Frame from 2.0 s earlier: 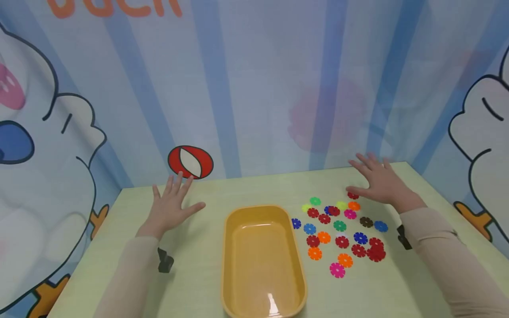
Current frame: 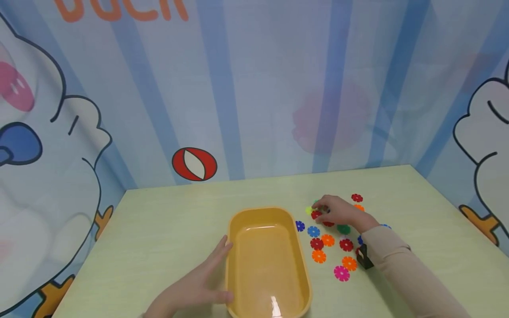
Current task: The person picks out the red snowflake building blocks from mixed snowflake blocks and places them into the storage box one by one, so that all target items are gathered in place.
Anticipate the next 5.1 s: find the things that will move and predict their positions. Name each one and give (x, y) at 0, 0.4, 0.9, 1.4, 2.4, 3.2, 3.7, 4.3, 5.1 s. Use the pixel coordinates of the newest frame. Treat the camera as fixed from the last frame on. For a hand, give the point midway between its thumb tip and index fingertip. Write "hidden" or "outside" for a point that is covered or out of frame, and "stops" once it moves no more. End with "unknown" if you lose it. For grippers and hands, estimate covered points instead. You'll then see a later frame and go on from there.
red snowflake block: (317, 215) (317, 215) (316, 214) (315, 214) (281, 221) (251, 267) (248, 292) (252, 299) (252, 301)
right hand: (308, 210) (308, 211) (309, 210) (309, 207) (278, 215) (250, 256) (247, 276) (249, 284) (249, 285)

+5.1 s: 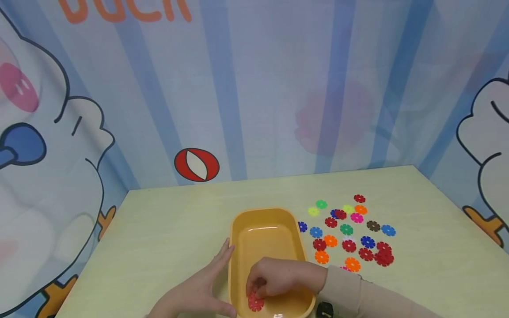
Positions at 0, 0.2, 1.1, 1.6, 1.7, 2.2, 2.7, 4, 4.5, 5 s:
red snowflake block: (319, 245) (319, 245) (319, 245) (319, 245) (319, 245) (319, 245) (319, 243) (319, 241) (315, 229) (285, 239)
right hand: (252, 285) (251, 284) (280, 230) (302, 223) (303, 225) (308, 233) (310, 237) (311, 233) (307, 222) (280, 231)

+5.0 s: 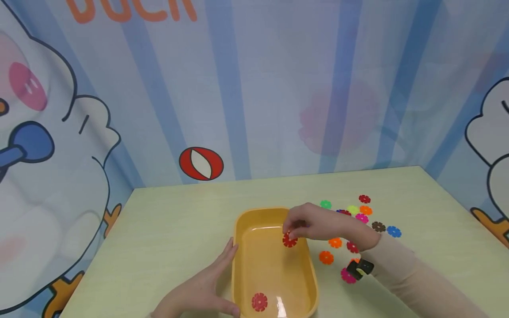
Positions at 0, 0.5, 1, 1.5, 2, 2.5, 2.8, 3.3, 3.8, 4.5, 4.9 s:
red snowflake block: (289, 239) (262, 262) (255, 273) (256, 277) stops
right hand: (284, 231) (259, 250) (252, 259) (253, 262) (255, 264) (255, 264) (253, 261) (269, 237) (297, 216) (327, 201) (331, 204)

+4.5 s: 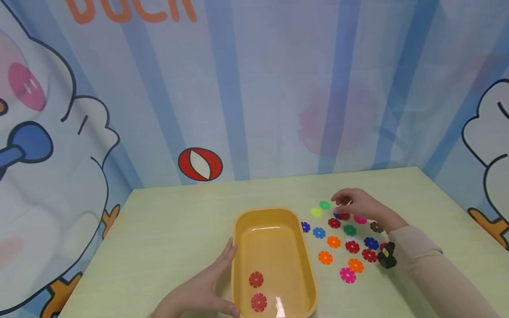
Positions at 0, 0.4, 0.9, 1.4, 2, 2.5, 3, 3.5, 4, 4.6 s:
red snowflake block: (344, 216) (344, 216) (344, 214) (344, 213) (345, 212) (332, 209) (314, 212) (291, 224) (270, 238) (255, 249)
right hand: (326, 202) (330, 204) (331, 209) (332, 211) (332, 210) (321, 204) (305, 208) (286, 219) (265, 232) (251, 241)

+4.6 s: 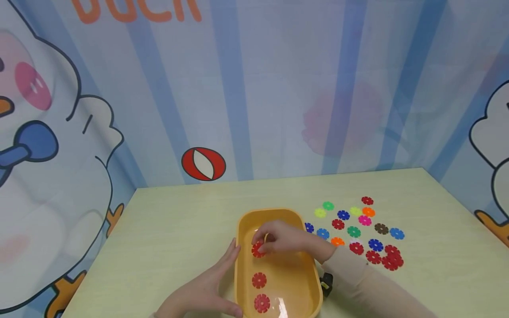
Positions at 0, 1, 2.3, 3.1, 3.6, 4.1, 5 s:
red snowflake block: (258, 250) (259, 259) stops
right hand: (255, 241) (256, 251) (278, 222) (314, 210) (323, 212) (325, 216) (326, 220)

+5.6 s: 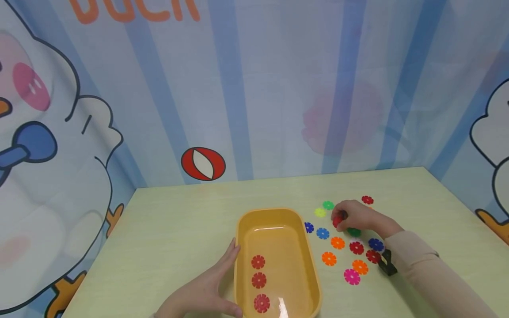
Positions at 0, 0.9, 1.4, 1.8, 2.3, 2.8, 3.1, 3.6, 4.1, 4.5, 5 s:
red snowflake block: (338, 222) (336, 217) (316, 212) (294, 217) (270, 229) (261, 235) (258, 238) (259, 244) stops
right hand: (327, 220) (327, 210) (308, 207) (288, 212) (267, 223) (258, 227) (258, 228) (258, 234) (259, 234) (259, 235) (273, 219)

